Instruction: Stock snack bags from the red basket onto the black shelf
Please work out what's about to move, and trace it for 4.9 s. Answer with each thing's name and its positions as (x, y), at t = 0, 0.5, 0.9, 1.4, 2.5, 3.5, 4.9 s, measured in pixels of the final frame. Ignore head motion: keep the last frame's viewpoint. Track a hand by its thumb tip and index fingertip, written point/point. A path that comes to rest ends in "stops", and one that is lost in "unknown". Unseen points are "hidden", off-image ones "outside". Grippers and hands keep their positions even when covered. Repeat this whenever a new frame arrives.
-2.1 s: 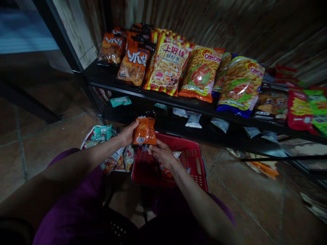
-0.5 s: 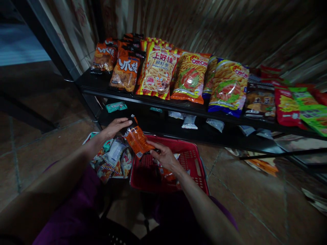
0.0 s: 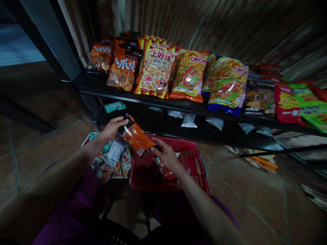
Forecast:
orange and black snack bag: (137, 136) (138, 138) (145, 134) (143, 137) (144, 138) (148, 139) (138, 136)
left hand: (129, 121)/(128, 121) (130, 122)/(130, 123) (130, 122)/(132, 122) (136, 125)/(139, 129) unknown
right hand: (151, 149)/(150, 138) (154, 148)/(153, 140) (159, 145)/(159, 139) (152, 147)/(153, 142) (140, 149)/(149, 132) (155, 148)/(151, 138) (144, 150)/(145, 148)

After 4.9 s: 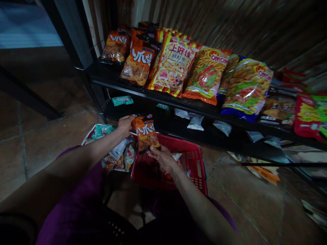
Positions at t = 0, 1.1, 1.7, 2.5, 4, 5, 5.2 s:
orange and black snack bag: (146, 133) (153, 131) (151, 132) (157, 130) (160, 134) stops
left hand: (137, 115)/(133, 118) (151, 133)/(152, 126) (149, 132)/(151, 129) (151, 139)/(153, 129) (149, 142)/(151, 133) (153, 144)/(153, 142) (153, 145)/(153, 143)
right hand: (151, 148)/(151, 145) (153, 145)/(155, 141) (153, 145)/(154, 144) (154, 144)/(156, 143) (180, 128)/(180, 130) stops

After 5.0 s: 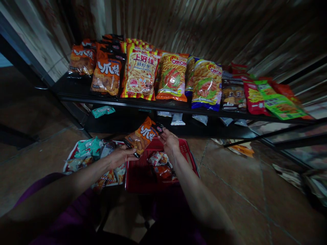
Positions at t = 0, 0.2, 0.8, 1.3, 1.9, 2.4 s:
orange and black snack bag: (143, 137) (143, 136) (146, 136) (140, 141) (103, 113) (80, 82)
left hand: (138, 150)/(138, 147) (138, 150)/(138, 148) (134, 143)/(136, 144) (131, 156)/(135, 141) (90, 134)/(96, 114) (72, 96)/(71, 82)
right hand: (163, 128)/(164, 130) (162, 128)/(163, 130) (162, 126)/(164, 131) (153, 127)/(152, 127) (106, 135)/(122, 110) unknown

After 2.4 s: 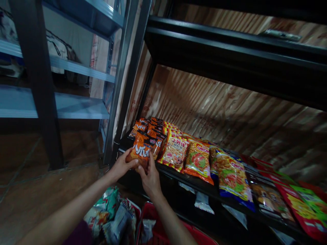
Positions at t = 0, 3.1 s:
orange and black snack bag: (143, 151) (138, 131)
left hand: (139, 159)/(136, 148) (141, 130)/(135, 126)

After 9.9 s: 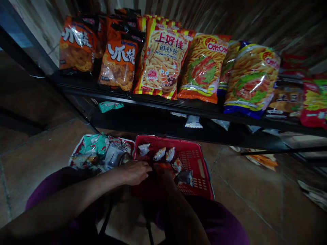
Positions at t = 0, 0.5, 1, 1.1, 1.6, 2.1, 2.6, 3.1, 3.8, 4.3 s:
orange and black snack bag: hidden hidden (148, 145) (149, 144) (139, 157) (144, 152) (151, 155) (148, 156) (147, 156) (152, 155)
left hand: (147, 174)/(152, 173) (139, 159)/(143, 154) (130, 134)/(132, 136) (132, 138)/(135, 139) (134, 162)/(134, 150) (142, 159)/(143, 142) (149, 155)/(150, 145) (151, 142)/(150, 139) (146, 132)/(144, 137) (145, 130)/(147, 134)

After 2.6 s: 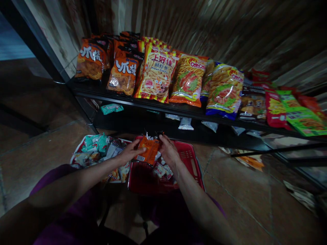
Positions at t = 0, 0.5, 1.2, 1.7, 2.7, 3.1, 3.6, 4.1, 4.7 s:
orange and black snack bag: (148, 149) (146, 149) (145, 149) (149, 147) (147, 141) (144, 134) (142, 135) (140, 134) (138, 131)
left hand: (146, 148)/(147, 141) (148, 137)/(147, 135) (144, 128)/(142, 133) (144, 126)/(145, 130) (147, 137)/(146, 134) (144, 132)/(142, 130) (140, 127)/(139, 126) (137, 126)/(135, 126) (137, 126)/(135, 123)
right hand: (159, 136)/(160, 135) (157, 136)/(159, 136) (158, 130)/(160, 131) (162, 128)/(162, 130) (160, 131)/(158, 131) (150, 140)/(150, 134) (150, 140)/(150, 135) (148, 145)/(150, 146) (146, 146)/(145, 144)

